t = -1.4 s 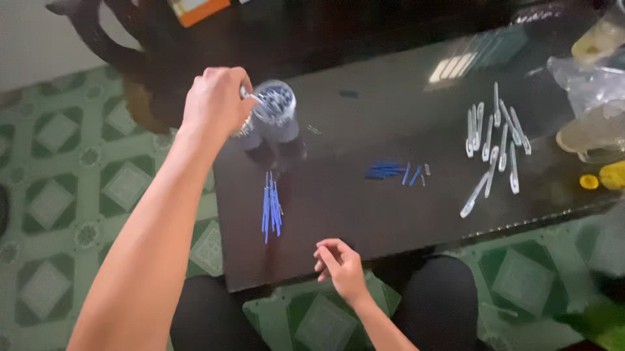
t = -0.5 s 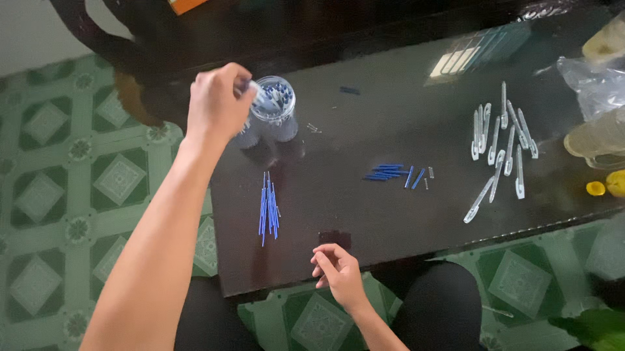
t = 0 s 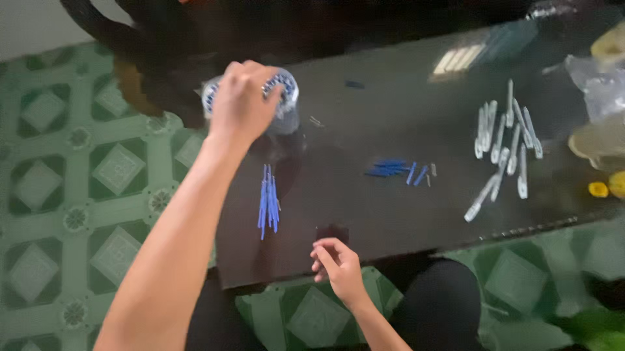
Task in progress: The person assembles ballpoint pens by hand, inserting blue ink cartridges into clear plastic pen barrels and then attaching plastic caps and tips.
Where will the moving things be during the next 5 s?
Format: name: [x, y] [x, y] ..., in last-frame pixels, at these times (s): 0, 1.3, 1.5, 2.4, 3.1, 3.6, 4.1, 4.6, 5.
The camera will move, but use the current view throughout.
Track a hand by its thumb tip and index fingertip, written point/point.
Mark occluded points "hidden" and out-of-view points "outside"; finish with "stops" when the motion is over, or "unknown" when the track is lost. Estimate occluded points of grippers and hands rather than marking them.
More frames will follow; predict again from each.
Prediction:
clear pen barrel: [480, 199] [511, 232] [480, 247] [370, 250] [338, 267] [335, 260] [322, 261] [328, 220] [334, 229]
blue ink cartridge: hidden hidden hidden [265, 217] [303, 261] [302, 260] [296, 264] stops
small metal spring: [429, 180] [429, 180] [429, 180] [349, 217] [313, 251] [309, 250] [299, 258] hidden hidden
left hand: [278, 88]/[276, 76] [256, 204]/[252, 210] [260, 200]/[253, 206] [264, 229]/[267, 225] [296, 267]/[302, 268] [295, 267]/[301, 268] [293, 272]/[300, 262] [289, 270]/[293, 261] [292, 272]/[298, 264]
right hand: [319, 250]/[312, 250] [573, 249]/[546, 246] [532, 221]/[504, 220] [355, 227]/[353, 217] [319, 244]/[315, 247] [317, 247]/[312, 249] [306, 254]/[303, 260] [351, 233]/[351, 229] [323, 244]/[322, 239]

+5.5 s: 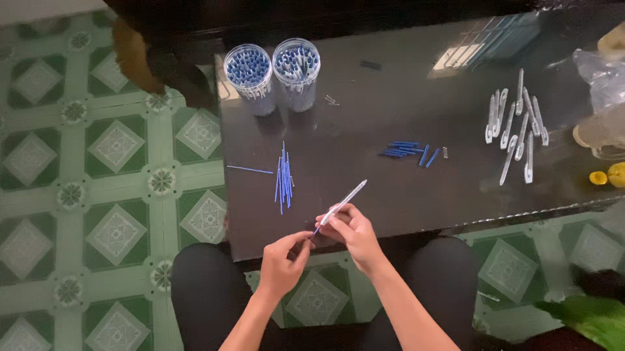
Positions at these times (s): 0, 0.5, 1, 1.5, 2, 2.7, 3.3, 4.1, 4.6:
clear pen barrel: [343, 203] [338, 204] [317, 209] [256, 200] [244, 202] [249, 202] [254, 204] stops
blue ink cartridge: [314, 233] [313, 234] [314, 225] [276, 220] [266, 218] [271, 218] [276, 221] [284, 221] [284, 221]
left hand: [308, 242]/[313, 235] [306, 242]/[311, 235] [316, 242]/[318, 231] [283, 221]/[281, 217] [272, 219]/[270, 214] [277, 220]/[272, 213] [283, 223]/[276, 218] [292, 221]/[285, 217] [291, 220]/[284, 216]
right hand: [331, 217]/[329, 214] [326, 221]/[326, 219] [313, 233]/[314, 232] [383, 168]/[381, 161] [390, 151]/[387, 151] [387, 155]/[383, 154] [323, 236]/[322, 231] [314, 244]/[313, 239] [316, 243]/[313, 239]

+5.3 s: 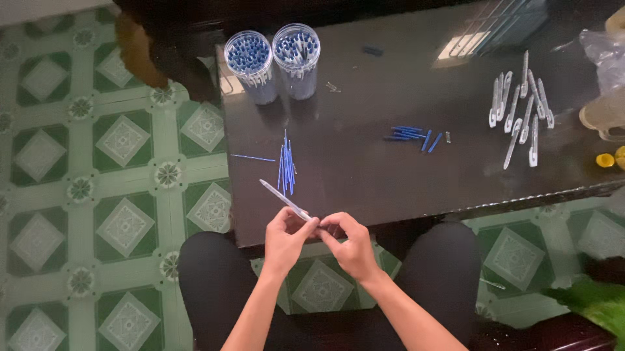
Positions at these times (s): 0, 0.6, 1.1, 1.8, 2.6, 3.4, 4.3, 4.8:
clear pen barrel: [286, 201] [291, 204] [286, 199] [305, 206] [301, 53] hidden hidden hidden
clear pen barrel: [494, 103] [494, 103] [494, 103] [494, 103] [494, 103] [495, 104] [454, 160] [460, 150]
blue plastic pen plunger: [318, 227] [322, 225] [316, 223] [331, 218] hidden hidden hidden hidden
left hand: [317, 221]/[308, 215] [326, 223]/[317, 218] [283, 196]/[281, 183] [305, 207]/[304, 200] [294, 209]/[298, 206] [291, 212]/[294, 209] [250, 165]/[253, 156] [243, 159]/[247, 159]
right hand: [319, 231]/[321, 225] [321, 226]/[316, 226] [322, 230]/[315, 224] [326, 222]/[325, 209] [307, 57]/[309, 36] [491, 127]/[494, 134] [433, 156]/[440, 153] [443, 143]/[446, 145]

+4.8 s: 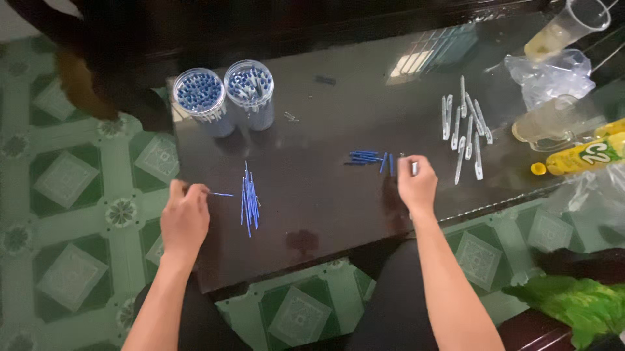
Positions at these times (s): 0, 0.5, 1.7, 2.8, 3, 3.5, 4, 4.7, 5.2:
clear pen barrel: [414, 169] [415, 156] [322, 230] [321, 231] [329, 236] [301, 209] [307, 215] [291, 232] [222, 215]
blue ink cartridge: [213, 193] [218, 225] [286, 243] [281, 248] [276, 247] [278, 249] [284, 251] [285, 251] [244, 235]
small metal spring: [402, 157] [400, 154] [295, 232] [284, 239] hidden hidden hidden hidden hidden
left hand: [201, 196]/[205, 195] [221, 232]/[227, 226] [276, 253]/[283, 250] [278, 259]/[282, 253] [275, 256]/[277, 251] [277, 257]/[279, 253] [280, 260]/[285, 258] [284, 262]/[285, 252] [251, 239]/[245, 227]
right hand: [398, 163]/[401, 165] [406, 162]/[400, 150] [302, 228]/[301, 232] [319, 222]/[313, 228] [322, 211]/[317, 216] [305, 227]/[302, 211] [300, 229]/[299, 221] [284, 252]/[287, 246] [352, 166]/[351, 160]

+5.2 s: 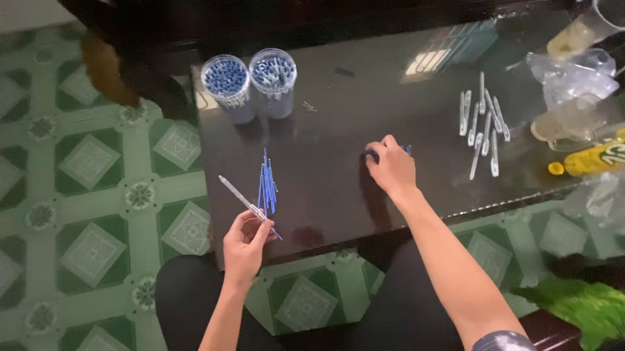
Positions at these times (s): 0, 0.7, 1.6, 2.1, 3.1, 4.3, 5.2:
clear pen barrel: [242, 198] [232, 218] [227, 224] [225, 224] [266, 227] [265, 236] hidden
blue plastic pen plunger: [369, 153] [298, 238] [297, 233] [296, 232] [294, 245] hidden hidden
left hand: [268, 224]/[263, 212] [265, 228]/[261, 222] [261, 230]/[256, 223] [260, 230]/[255, 224] [286, 238]/[291, 233] [289, 239]/[294, 231] [259, 227]/[263, 225]
right hand: [368, 158]/[367, 153] [302, 236]/[304, 225] [308, 232]/[314, 227] [304, 235]/[310, 231] [288, 250]/[291, 241] [298, 232]/[298, 229] [382, 144]/[377, 142]

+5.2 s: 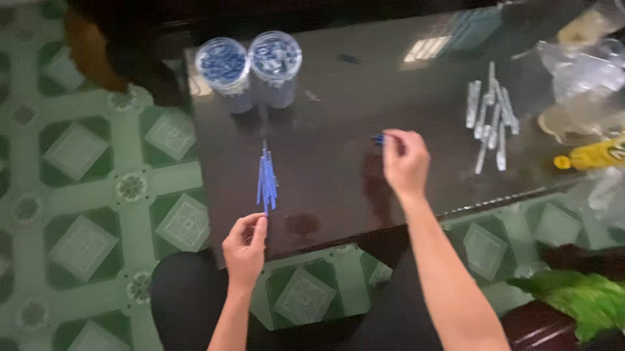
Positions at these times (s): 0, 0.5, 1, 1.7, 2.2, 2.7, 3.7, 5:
clear pen barrel: [482, 149] [488, 153] [519, 181] [435, 137] [358, 210] [356, 216] [351, 215] [349, 202]
blue ink cartridge: hidden hidden [259, 174] [289, 249] [311, 216] [309, 218] [309, 221] [316, 237]
left hand: [262, 221]/[266, 219] [262, 216]/[261, 212] [253, 189]/[252, 188] [290, 252]/[292, 257] [297, 229]/[302, 225] [296, 231]/[302, 227] [298, 231]/[304, 228] [307, 249]/[317, 240]
right hand: [391, 135]/[386, 133] [484, 166]/[487, 170] [524, 169]/[520, 160] [419, 139]/[420, 140] [335, 202]/[333, 200] [333, 202]/[332, 200] [326, 209]/[325, 206] [354, 191]/[349, 188]

